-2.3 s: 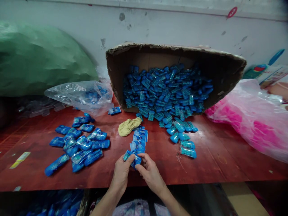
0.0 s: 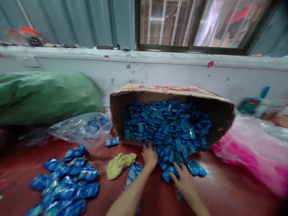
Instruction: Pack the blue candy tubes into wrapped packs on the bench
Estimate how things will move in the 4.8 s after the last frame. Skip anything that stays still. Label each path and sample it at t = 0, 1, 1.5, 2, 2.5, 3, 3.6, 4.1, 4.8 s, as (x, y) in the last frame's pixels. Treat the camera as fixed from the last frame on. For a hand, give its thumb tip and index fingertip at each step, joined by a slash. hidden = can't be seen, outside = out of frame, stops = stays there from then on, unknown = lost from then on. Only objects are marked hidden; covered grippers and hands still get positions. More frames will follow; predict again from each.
crumpled yellow cloth: (120, 164) (126, 161) (123, 158) (129, 168) (123, 171) stops
blue candy tube: hidden hidden (149, 177) (149, 177) (149, 177) (149, 177) (149, 177) (149, 176) (150, 193)
blue printed wrapper sleeve: (130, 206) (130, 206) (130, 206) (130, 206) (128, 204) (127, 202) (123, 207) (123, 210) (123, 210)
left hand: (153, 148)/(149, 143) (121, 164)/(119, 155) (121, 156)/(122, 158) (122, 171)/(125, 165) (118, 201)/(119, 194) (121, 204)/(120, 196) (123, 206)/(124, 207) (121, 201)/(120, 212) (119, 201)/(118, 213)
right hand: (171, 173)/(173, 164) (136, 168)/(135, 157) (123, 157)/(124, 158) (135, 197)/(133, 192) (134, 195)/(134, 196) (131, 201)/(129, 197) (125, 206)/(127, 215) (143, 185)/(146, 176) (146, 189)/(149, 181)

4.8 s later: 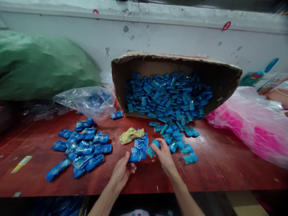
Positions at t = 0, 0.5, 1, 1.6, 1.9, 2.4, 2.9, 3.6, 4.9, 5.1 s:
blue candy tube: (153, 149) (147, 154) (147, 156) (141, 162) (137, 163) (136, 163) (137, 162) (132, 157) (94, 144) (94, 144)
blue printed wrapper sleeve: (135, 157) (134, 157) (132, 158) (133, 155) (135, 161) (136, 161) (136, 160) (132, 157) (94, 144) (94, 144)
left hand: (131, 152)/(131, 160) (130, 154)/(132, 159) (128, 153)/(131, 158) (130, 153)/(130, 153) (133, 156)/(133, 156) (135, 161)/(140, 157) (138, 157)/(140, 157) (135, 160)/(136, 154) (131, 150)/(127, 141) (136, 155)/(132, 149)
right hand: (151, 144)/(153, 140) (149, 150)/(149, 144) (149, 154)/(152, 150) (142, 168)/(144, 160) (142, 168)/(139, 157) (139, 174)/(139, 152) (141, 168)/(138, 154) (137, 167)/(135, 155) (145, 151)/(142, 151) (143, 153)/(139, 150)

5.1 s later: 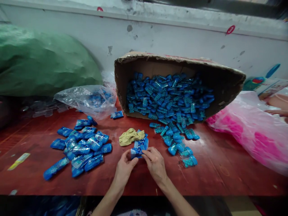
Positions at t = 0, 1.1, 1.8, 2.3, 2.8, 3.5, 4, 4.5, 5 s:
blue candy tube: hidden (165, 136) (151, 146) (147, 155) (145, 157) (140, 161) (140, 159) (127, 152) (87, 142)
blue printed wrapper sleeve: (137, 153) (139, 152) (137, 154) (137, 152) (140, 155) (138, 159) (139, 158) (126, 151) (87, 142)
left hand: (136, 156)/(132, 150) (139, 149)/(138, 153) (135, 153)/(135, 157) (135, 151)/(136, 154) (138, 150)/(139, 153) (140, 161)/(143, 156) (142, 158)/(144, 157) (128, 152)/(132, 151) (135, 153)/(134, 145)
right hand: (143, 155)/(140, 151) (165, 135)/(166, 128) (152, 150)/(151, 144) (148, 161)/(144, 152) (146, 163)/(142, 151) (145, 169)/(142, 148) (146, 165)/(144, 147) (145, 160)/(143, 148) (141, 154)/(139, 145)

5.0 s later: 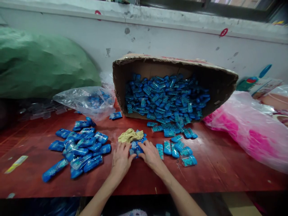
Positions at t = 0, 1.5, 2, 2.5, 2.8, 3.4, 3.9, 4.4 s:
blue printed wrapper sleeve: (136, 151) (136, 149) (137, 148) (137, 155) (138, 154) (134, 154) (125, 150) (137, 154)
left hand: (134, 153)/(133, 145) (134, 152)/(133, 145) (133, 151)/(126, 143) (138, 151)/(137, 150) (138, 148)/(138, 152) (133, 153)/(130, 157) (123, 149)/(122, 150) (135, 152)/(134, 150)
right hand: (140, 153)/(138, 145) (140, 148)/(140, 148) (144, 149)/(142, 151) (139, 150)/(137, 155) (141, 147)/(139, 155) (140, 146)/(139, 152) (145, 147)/(147, 141) (137, 151)/(137, 154)

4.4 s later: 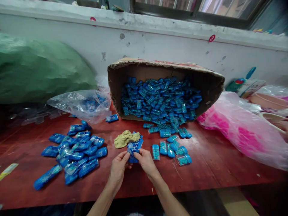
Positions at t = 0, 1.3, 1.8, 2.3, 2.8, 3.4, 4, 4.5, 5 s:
blue printed wrapper sleeve: (133, 156) (132, 158) (133, 156) (131, 155) (130, 155) stops
blue candy tube: (156, 152) (154, 149) (147, 151) (145, 154) (145, 154) (143, 156) stops
left hand: (131, 153)/(131, 152) (130, 153)/(129, 159) (130, 153)/(130, 159) (127, 152)/(128, 157) (127, 152)/(128, 156) (127, 151)/(128, 153) (125, 150)/(127, 149) (127, 150)/(127, 150) (126, 150)/(127, 152)
right hand: (134, 153)/(133, 156) (153, 152)/(153, 145) (148, 146)/(148, 143) (147, 149)/(145, 146) (147, 151)/(148, 147) (144, 154)/(147, 153) (142, 158)/(144, 155) stops

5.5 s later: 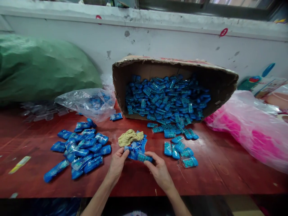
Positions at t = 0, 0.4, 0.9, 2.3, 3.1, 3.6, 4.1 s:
blue candy tube: (144, 158) (146, 160) hidden (153, 156) (147, 158) (150, 152) (149, 156)
left hand: (131, 150)/(132, 149) (130, 151)/(132, 154) (132, 153)/(134, 156) (131, 151)/(131, 152) (132, 153)/(132, 157) (131, 153)/(132, 157) (133, 152)/(133, 154)

